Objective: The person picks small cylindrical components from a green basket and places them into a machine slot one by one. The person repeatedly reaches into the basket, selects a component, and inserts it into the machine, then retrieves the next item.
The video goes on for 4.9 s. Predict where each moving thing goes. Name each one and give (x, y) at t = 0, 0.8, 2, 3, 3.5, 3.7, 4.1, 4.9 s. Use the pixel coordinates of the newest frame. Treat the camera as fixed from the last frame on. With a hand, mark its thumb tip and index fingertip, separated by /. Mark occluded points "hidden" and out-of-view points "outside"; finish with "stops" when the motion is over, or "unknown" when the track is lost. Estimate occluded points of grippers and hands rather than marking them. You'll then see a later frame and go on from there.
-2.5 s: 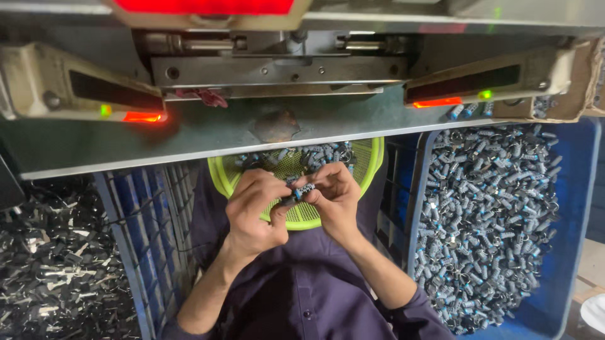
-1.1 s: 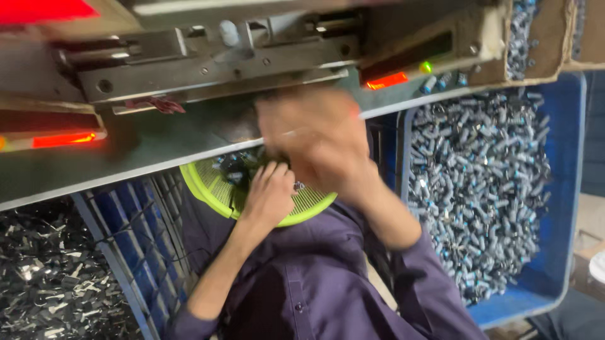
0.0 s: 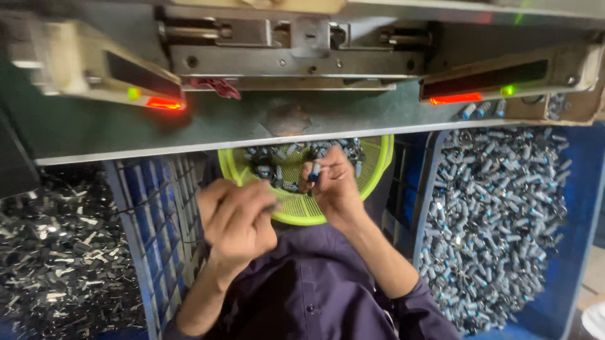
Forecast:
grey and blue lock cylinder: (314, 173) (310, 35) hidden hidden hidden hidden hidden hidden
grey and blue lock cylinder: hidden hidden (311, 174) (296, 30) (296, 37) (296, 37) hidden hidden
grey and blue lock cylinder: hidden hidden hidden hidden (305, 183) (309, 188) (316, 186) (314, 35)
black-headed key: (271, 208) (256, 207) hidden hidden hidden hidden hidden hidden
black-headed key: hidden hidden hidden hidden (288, 183) (295, 191) (307, 202) (217, 131)
left hand: (262, 202)/(266, 199) (246, 213)/(270, 209) (164, 331)/(178, 319) (318, 138)/(316, 136) (299, 187)/(297, 171) (307, 197)/(301, 185) (293, 205)/(306, 195) (248, 117)/(227, 138)
right hand: (321, 168)/(324, 161) (322, 24)/(323, 29) (312, 172)/(320, 163) (329, 64)/(324, 47) (312, 191)/(313, 177) (319, 187)/(323, 179) (319, 188)/(326, 177) (339, 27)/(325, 22)

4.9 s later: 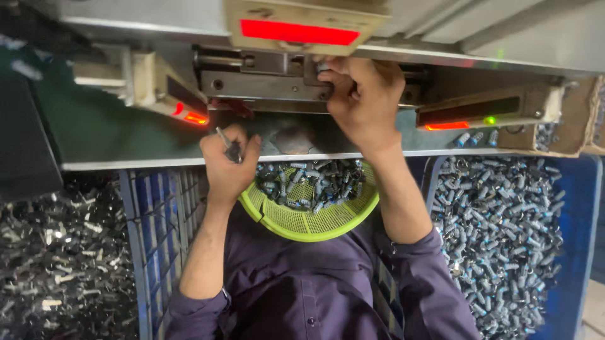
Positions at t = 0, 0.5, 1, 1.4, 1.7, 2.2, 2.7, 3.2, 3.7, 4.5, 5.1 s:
grey and blue lock cylinder: hidden hidden (295, 193) (304, 196) (331, 172) (320, 67) (322, 66) (322, 66) hidden hidden hidden
grey and blue lock cylinder: hidden hidden hidden hidden hidden hidden hidden (303, 208) (315, 196) (323, 70) (322, 70)
black-headed key: (230, 147) (215, 187) (262, 207) hidden hidden hidden hidden hidden hidden hidden hidden
black-headed key: hidden hidden (280, 196) (278, 215) hidden hidden hidden hidden hidden hidden hidden
black-headed key: hidden hidden hidden hidden hidden hidden hidden (287, 210) (303, 235) (252, 222) hidden
left hand: (259, 136)/(238, 155) (243, 182)/(249, 190) (289, 198)/(281, 187) (291, 205)/(284, 201) (79, 293)/(130, 328) (304, 176)/(306, 164) (287, 224)/(299, 220) (295, 216)/(294, 203) (289, 231)/(299, 223) (264, 217)/(270, 223) (291, 210)/(286, 199)
right hand: (345, 63)/(333, 58) (295, 201)/(293, 190) (306, 193)/(308, 185) (306, 195)/(321, 186) (330, 178)/(345, 164) (338, 69)/(326, 58) (305, 207)/(304, 196) (310, 208)/(321, 203) (317, 199)/(323, 191) (336, 61)/(331, 66) (304, 211)/(302, 202)

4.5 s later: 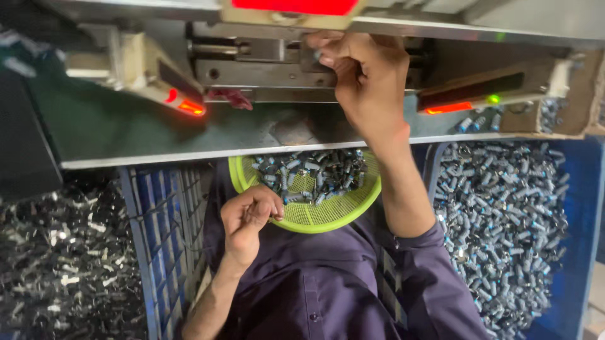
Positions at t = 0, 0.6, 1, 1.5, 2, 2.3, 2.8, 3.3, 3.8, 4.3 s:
grey and blue lock cylinder: hidden (293, 195) (302, 197) (316, 182) (316, 47) (309, 55) (314, 55) (314, 55) hidden hidden
grey and blue lock cylinder: hidden hidden hidden hidden hidden hidden (308, 201) (325, 190) (346, 158) (321, 48)
black-headed key: hidden (279, 197) (285, 208) hidden hidden hidden hidden hidden hidden hidden
black-headed key: hidden hidden hidden hidden hidden hidden hidden (304, 195) (284, 200) (271, 215)
left hand: (265, 207)/(272, 214) (292, 199)/(286, 189) (291, 206)/(285, 201) (202, 316)/(212, 298) (306, 174)/(299, 167) (306, 159)/(303, 163) (298, 213)/(313, 208) (313, 196)/(309, 187) (289, 202)/(293, 195) (287, 204)/(297, 213)
right hand: (332, 44)/(327, 49) (305, 201)/(303, 192) (303, 204)/(315, 191) (317, 177)/(320, 174) (335, 44)/(332, 40) (340, 65)/(330, 52) (315, 200)/(308, 186) (325, 195)/(339, 183) (344, 162)/(362, 153) (341, 54)/(332, 49)

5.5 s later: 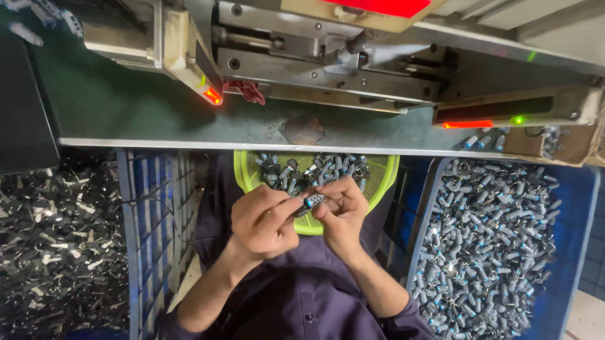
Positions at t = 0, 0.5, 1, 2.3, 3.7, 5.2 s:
grey and blue lock cylinder: (314, 200) (369, 146) (339, 54) hidden hidden hidden
grey and blue lock cylinder: hidden hidden hidden hidden (329, 190) (348, 48)
left hand: (288, 199)/(298, 195) (174, 302)/(193, 284) (298, 173)/(294, 162) (307, 195)/(305, 187) (289, 224)/(279, 210) (283, 201)/(277, 217)
right hand: (316, 206)/(323, 190) (357, 144)/(385, 143) (345, 50)/(349, 53) (317, 191)/(332, 180) (324, 201)/(335, 181) (363, 47)/(361, 41)

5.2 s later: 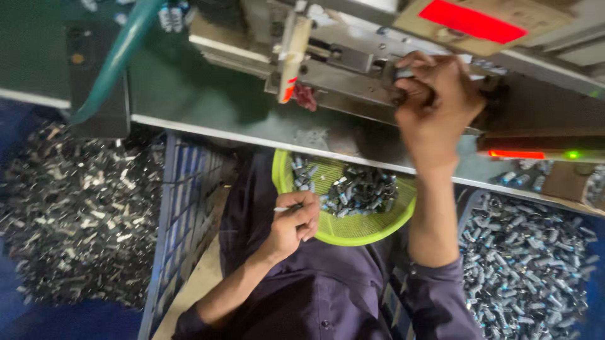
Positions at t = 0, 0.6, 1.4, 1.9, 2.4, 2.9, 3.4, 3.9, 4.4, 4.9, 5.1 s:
grey and blue lock cylinder: hidden (314, 209) (340, 196) (417, 72) (402, 81) (402, 81) hidden hidden hidden hidden hidden
grey and blue lock cylinder: hidden hidden hidden hidden hidden (352, 209) (389, 166) (399, 79) (394, 82) (394, 82) hidden
grey and blue lock cylinder: hidden hidden hidden hidden hidden hidden hidden hidden (321, 197) (337, 199) (350, 192)
black-headed key: hidden hidden hidden hidden hidden (333, 206) (311, 204) hidden hidden hidden hidden
black-headed key: hidden hidden hidden hidden hidden hidden hidden hidden (311, 207) (331, 216) hidden
left hand: (314, 206)/(305, 222) (314, 212)/(309, 215) (211, 235)/(202, 244) (322, 201)/(328, 192) (342, 197)/(348, 193) (345, 213)/(344, 204) (309, 202)/(318, 198) (321, 209)/(321, 217) (325, 211)/(319, 195) (309, 226)/(322, 217) (169, 285)/(179, 285)
right hand: (419, 73)/(420, 68) (314, 210)/(308, 198) (339, 195)/(349, 189) (427, 75)/(431, 69) (371, 147)/(372, 136) (347, 214)/(365, 208) (384, 164)/(410, 161) (416, 114)/(407, 96) (327, 208)/(326, 202) (339, 203)/(346, 195) (357, 187)/(365, 187)

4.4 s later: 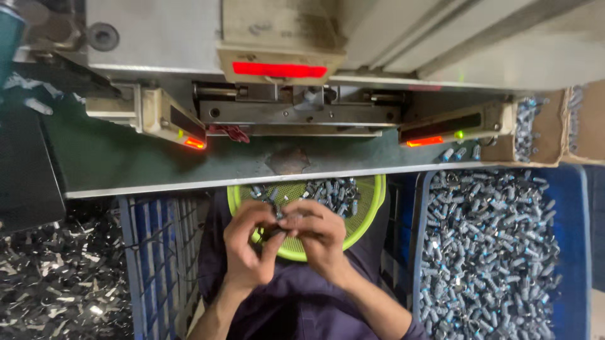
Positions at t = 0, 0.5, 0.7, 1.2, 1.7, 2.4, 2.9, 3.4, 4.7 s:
grey and blue lock cylinder: (281, 217) (298, 215) (308, 205) (313, 89) (306, 95) (306, 95) hidden hidden hidden
grey and blue lock cylinder: hidden hidden hidden hidden hidden (313, 227) (311, 222) (339, 208) (314, 94)
black-headed key: (268, 231) (286, 236) hidden hidden hidden hidden hidden hidden hidden
black-headed key: hidden hidden hidden hidden hidden (298, 228) (279, 236) (256, 244) hidden
left hand: (283, 232)/(272, 218) (269, 251)/(276, 239) outside (279, 195)/(270, 188) (286, 203)/(288, 196) (296, 233)/(288, 216) (292, 237)/(301, 226) (277, 244)/(275, 233) (293, 215)/(294, 211)
right hand: (291, 226)/(287, 221) (300, 219)/(305, 209) (311, 199)/(319, 197) (322, 88)/(321, 90) (337, 190)/(330, 188) (314, 230)/(326, 224) (314, 230)/(320, 217) (340, 207)/(347, 201) (338, 137)/(324, 132)

